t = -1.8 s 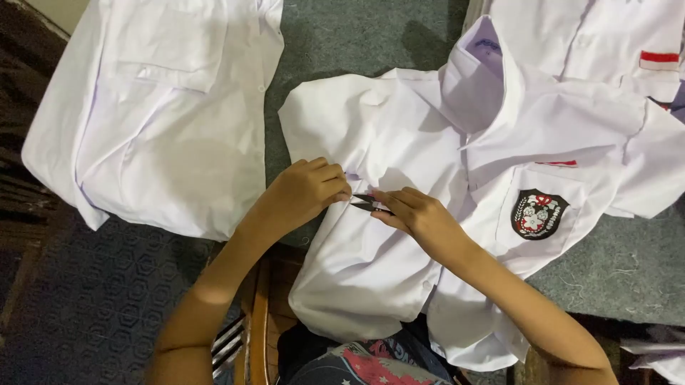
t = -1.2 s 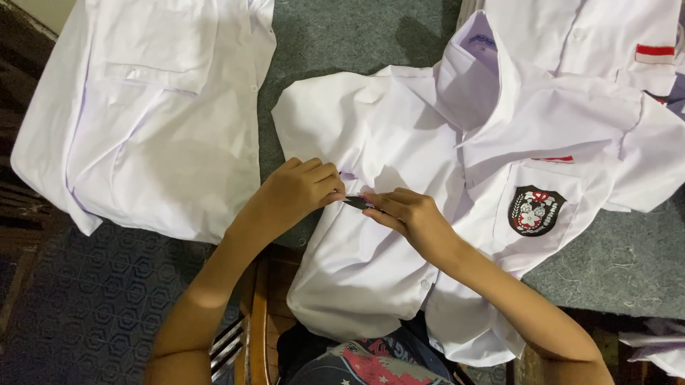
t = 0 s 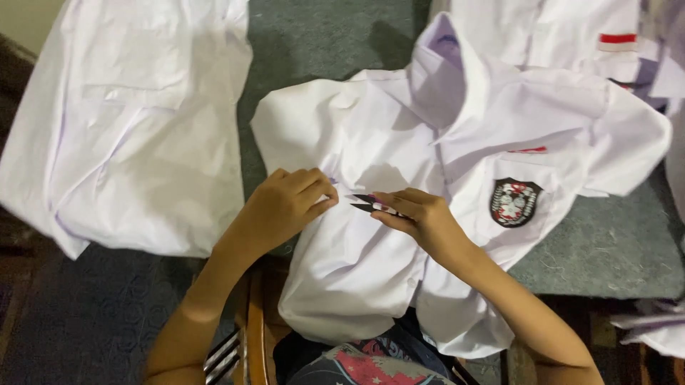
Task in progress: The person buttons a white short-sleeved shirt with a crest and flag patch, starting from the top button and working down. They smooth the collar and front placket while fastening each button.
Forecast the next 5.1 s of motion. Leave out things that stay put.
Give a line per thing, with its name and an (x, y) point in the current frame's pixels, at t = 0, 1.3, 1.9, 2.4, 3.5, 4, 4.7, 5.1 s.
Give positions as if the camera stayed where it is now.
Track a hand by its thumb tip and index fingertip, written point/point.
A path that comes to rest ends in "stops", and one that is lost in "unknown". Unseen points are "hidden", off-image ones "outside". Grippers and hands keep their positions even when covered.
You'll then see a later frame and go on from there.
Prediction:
white short-sleeved shirt with crest and flag patch: (433, 187) (460, 190) (446, 192) (450, 190) (432, 186) stops
black and pink thread snips: (377, 206) (629, 254) (629, 249) stops
left hand: (333, 201)/(327, 197) (524, 232)/(647, 274) (333, 87)/(318, 89) (264, 73)/(249, 83) (260, 161)/(219, 109) (250, 169)/(221, 112) (233, 148)/(230, 167) (232, 135)/(214, 91)
right hand: (375, 212)/(372, 199) (605, 205)/(614, 203) (631, 99)/(638, 108) (658, 106)/(676, 133) (323, 116)/(319, 76) (345, 68)/(354, 74) (348, 79)/(340, 48) (352, 79)/(349, 74)

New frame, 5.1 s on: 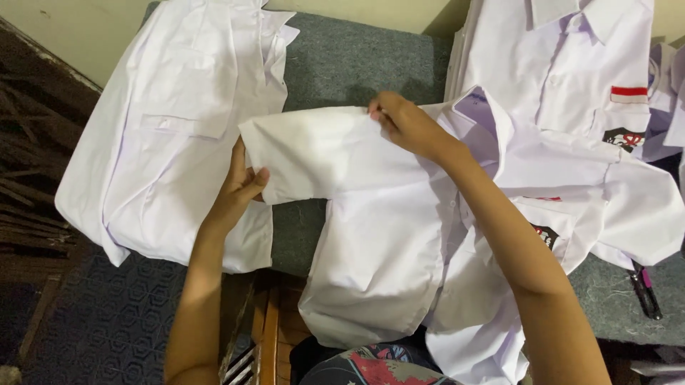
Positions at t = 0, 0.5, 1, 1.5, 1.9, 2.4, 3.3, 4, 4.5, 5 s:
white short-sleeved shirt with crest and flag patch: (449, 219) (445, 217) (444, 215) (450, 216) (453, 236) (475, 219) (505, 223) (503, 223) (489, 220) (518, 226)
left hand: (265, 167)/(251, 127) (273, 172)/(242, 136) (328, 161)/(324, 131) (327, 167)/(304, 133) (351, 160)/(335, 124) (615, 167)/(629, 133) (642, 168)/(621, 159) (644, 140)/(615, 144) (623, 145)/(602, 145) (660, 165)/(644, 158)
right hand: (374, 119)/(371, 115) (362, 114)/(366, 112) (331, 149)/(330, 126) (346, 143)/(340, 120) (531, 217)/(519, 211) outside outside outside (665, 276)/outside (676, 209)/outside

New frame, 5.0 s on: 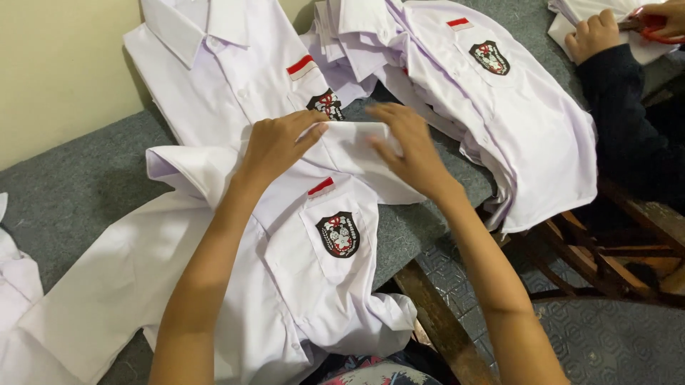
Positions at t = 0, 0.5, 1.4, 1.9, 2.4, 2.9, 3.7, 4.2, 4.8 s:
white short-sleeved shirt with crest and flag patch: (268, 248) (265, 245) (268, 255) (262, 262) (255, 258) (254, 260) (242, 264) (244, 253) (243, 258)
left hand: (326, 125)/(325, 120) (315, 123)/(310, 122) (251, 148)/(257, 141) (167, 179)/(165, 164) (165, 144)/(175, 154) (150, 142)/(171, 141) (146, 165)/(168, 150) (141, 164)/(150, 163) (185, 165)/(183, 168)
right hand: (368, 142)/(366, 115) (382, 126)/(406, 131) (342, 165)/(334, 149) (191, 185)/(187, 151) (206, 137)/(197, 133) (220, 131)/(217, 138) (170, 130)/(168, 138) (234, 162)/(229, 151) (222, 190)/(230, 174)

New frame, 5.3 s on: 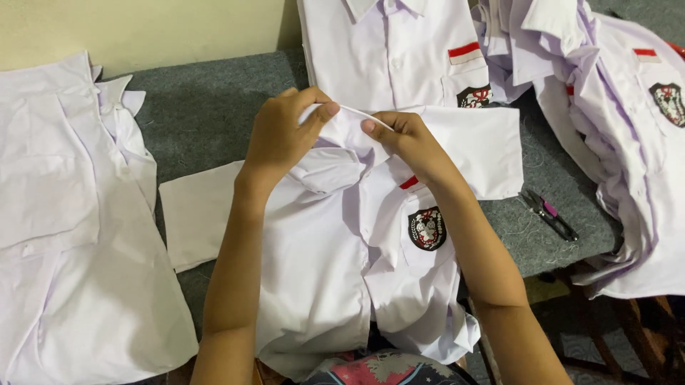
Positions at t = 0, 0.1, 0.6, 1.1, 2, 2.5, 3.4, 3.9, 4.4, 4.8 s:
white short-sleeved shirt with crest and flag patch: (360, 230) (360, 232) (356, 236) (353, 240) (350, 245) (349, 245) (347, 249) (351, 247) stops
left hand: (335, 100)/(330, 114) (326, 92)/(322, 107) (337, 143)/(314, 91) (319, 115)/(323, 116) (323, 167)/(336, 126) (319, 133)/(313, 137) (311, 134)/(318, 129) (338, 154)/(307, 150) (318, 121)/(328, 121) (317, 120)/(327, 120)
right hand: (369, 126)/(360, 134) (363, 123)/(353, 133) (365, 115)/(357, 124) (372, 115)/(356, 119) (374, 133)/(411, 99) (373, 135)/(384, 111) (369, 153)/(360, 136) (398, 115)/(389, 103) (406, 140)/(406, 136) (413, 159)/(414, 153)

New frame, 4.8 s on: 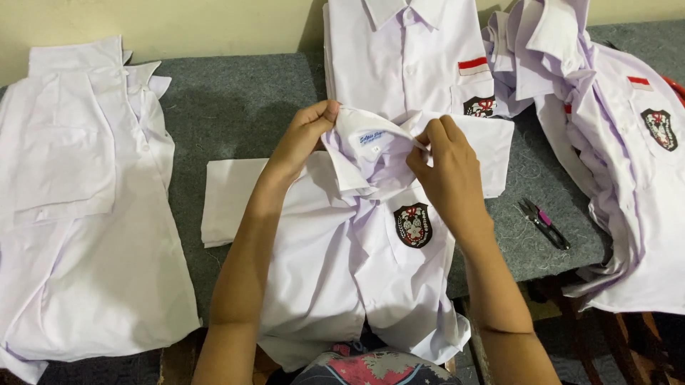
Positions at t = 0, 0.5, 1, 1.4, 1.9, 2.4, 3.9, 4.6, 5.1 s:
white short-sleeved shirt with crest and flag patch: (356, 230) (356, 234) (356, 232) (352, 232) (343, 233) (346, 228) stops
left hand: (334, 112)/(343, 114) (347, 155)/(335, 151) (325, 158)/(340, 143) (337, 134)/(349, 140) (331, 137)/(344, 143) (320, 136)/(328, 138) (341, 162)/(345, 136) (322, 142)/(323, 161) (313, 141)/(307, 158)
right hand: (421, 152)/(423, 146) (385, 124)/(375, 119) (406, 125)/(396, 120) (367, 141)/(359, 122) (358, 131)/(350, 124) (355, 119)/(347, 111) (355, 124)/(364, 120) (347, 141)/(344, 137) (347, 131)/(342, 118)

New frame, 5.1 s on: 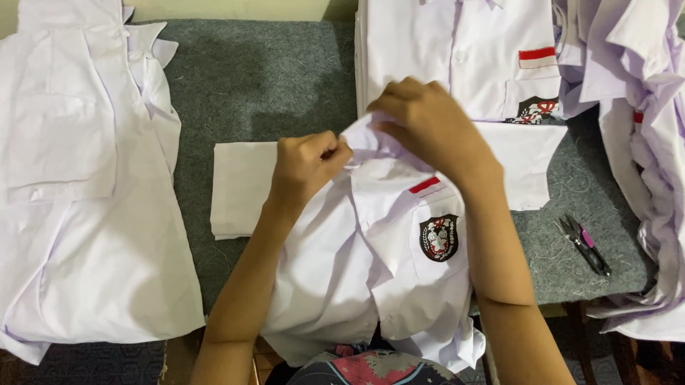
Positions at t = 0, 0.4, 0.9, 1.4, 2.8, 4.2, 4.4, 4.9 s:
white short-sleeved shirt with crest and flag patch: (369, 237) (370, 236) (368, 237) (369, 239) (367, 245) (381, 246) stops
left hand: (339, 139)/(331, 159) (360, 149)/(334, 177) (331, 128)/(339, 101) (303, 120)/(311, 92) (278, 120)/(291, 115) (255, 162)/(250, 130) (342, 149)/(336, 117) (367, 122)/(366, 124)
right hand: (380, 131)/(376, 116) (415, 112)/(418, 104) (365, 144)/(383, 83) (361, 180)/(398, 194) (419, 134)/(414, 116) (497, 154)/(510, 147) (459, 137)/(466, 131) (435, 127)/(433, 125)

